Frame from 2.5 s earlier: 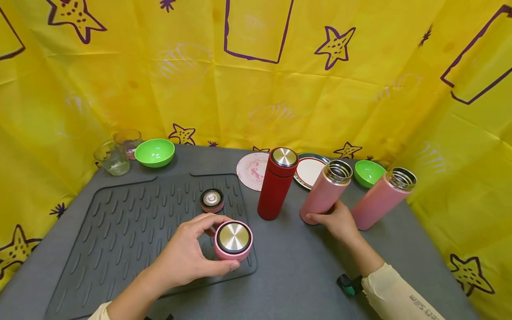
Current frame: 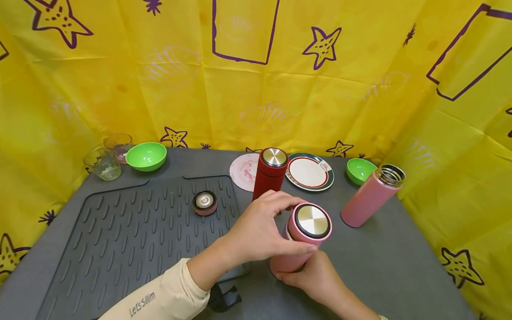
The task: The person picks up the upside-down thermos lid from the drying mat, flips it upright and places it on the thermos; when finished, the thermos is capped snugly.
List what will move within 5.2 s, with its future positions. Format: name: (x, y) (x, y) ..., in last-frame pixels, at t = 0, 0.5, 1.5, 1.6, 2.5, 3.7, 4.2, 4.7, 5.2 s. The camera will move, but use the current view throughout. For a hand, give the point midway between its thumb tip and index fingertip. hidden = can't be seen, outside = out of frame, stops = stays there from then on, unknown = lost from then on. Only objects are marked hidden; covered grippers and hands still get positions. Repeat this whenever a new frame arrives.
pink thermos body: (290, 256) (289, 255) (293, 250) stops

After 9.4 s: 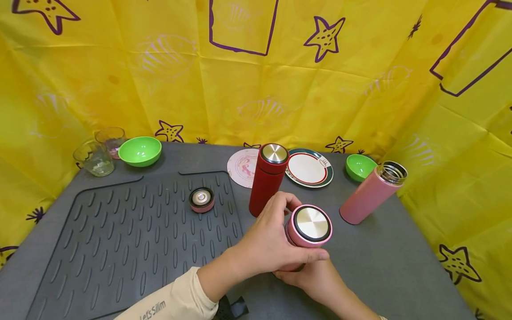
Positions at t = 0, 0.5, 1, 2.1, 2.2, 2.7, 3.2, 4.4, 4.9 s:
pink thermos body: (292, 244) (291, 244) (291, 245) (289, 254) (289, 254) (294, 249) (309, 215) (316, 192) (317, 195)
pink thermos lid with steel top: (310, 226) (310, 226) (310, 227) (309, 228) (308, 228) (311, 225) (325, 191) (333, 168) (333, 167)
left hand: (311, 232) (312, 231) (313, 231) (312, 231) (312, 231) (279, 228) (229, 262) (206, 204) (198, 199)
right hand: (277, 263) (276, 264) (278, 261) (278, 261) (278, 261) (278, 267) (294, 233) (311, 209) (305, 235)

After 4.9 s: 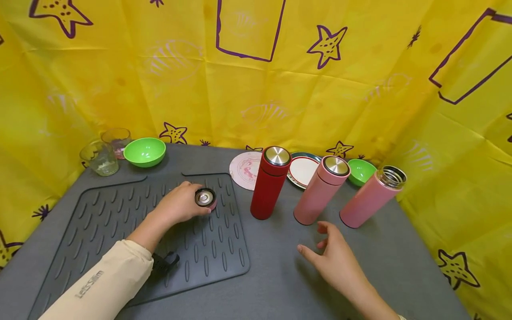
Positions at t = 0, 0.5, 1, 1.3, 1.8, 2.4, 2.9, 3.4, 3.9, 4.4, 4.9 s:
pink thermos lid with steel top: (205, 198) (204, 198) (226, 228) (246, 258) (248, 258) (250, 247) (250, 246) (247, 241) (241, 238) (240, 233) (245, 228)
pink thermos body: (371, 198) (371, 198) (371, 198) (371, 198) (371, 198) (371, 198) (371, 198) (371, 197) (371, 198) (363, 219) (327, 241)
left hand: (201, 200) (201, 199) (225, 231) (244, 262) (248, 262) (254, 252) (257, 252) (250, 248) (246, 245) (244, 242) (248, 236)
right hand: (306, 237) (287, 253) (267, 253) (252, 265) (250, 263) (256, 250) (311, 231) (365, 208) (355, 212) (344, 235) (311, 259)

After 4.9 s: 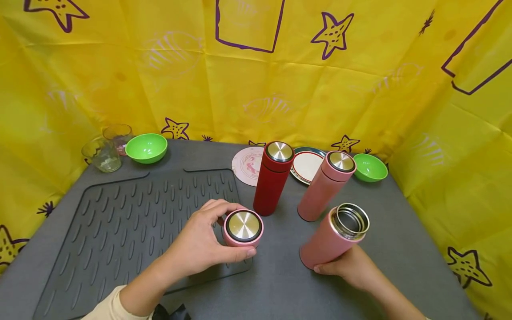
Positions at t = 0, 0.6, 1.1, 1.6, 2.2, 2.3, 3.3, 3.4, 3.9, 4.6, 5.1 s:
pink thermos lid with steel top: (243, 228) (295, 211) (318, 212) (320, 216) stops
pink thermos body: (331, 239) (308, 248) (299, 250) (298, 252) (296, 254) (296, 254) (299, 240) stops
left hand: (248, 235) (300, 219) (324, 218) (323, 221) (318, 222) (319, 221) (321, 218) (320, 218) (320, 222) stops
right hand: (314, 257) (291, 256) (286, 257) (287, 254) (288, 255) (288, 256) (287, 258) stops

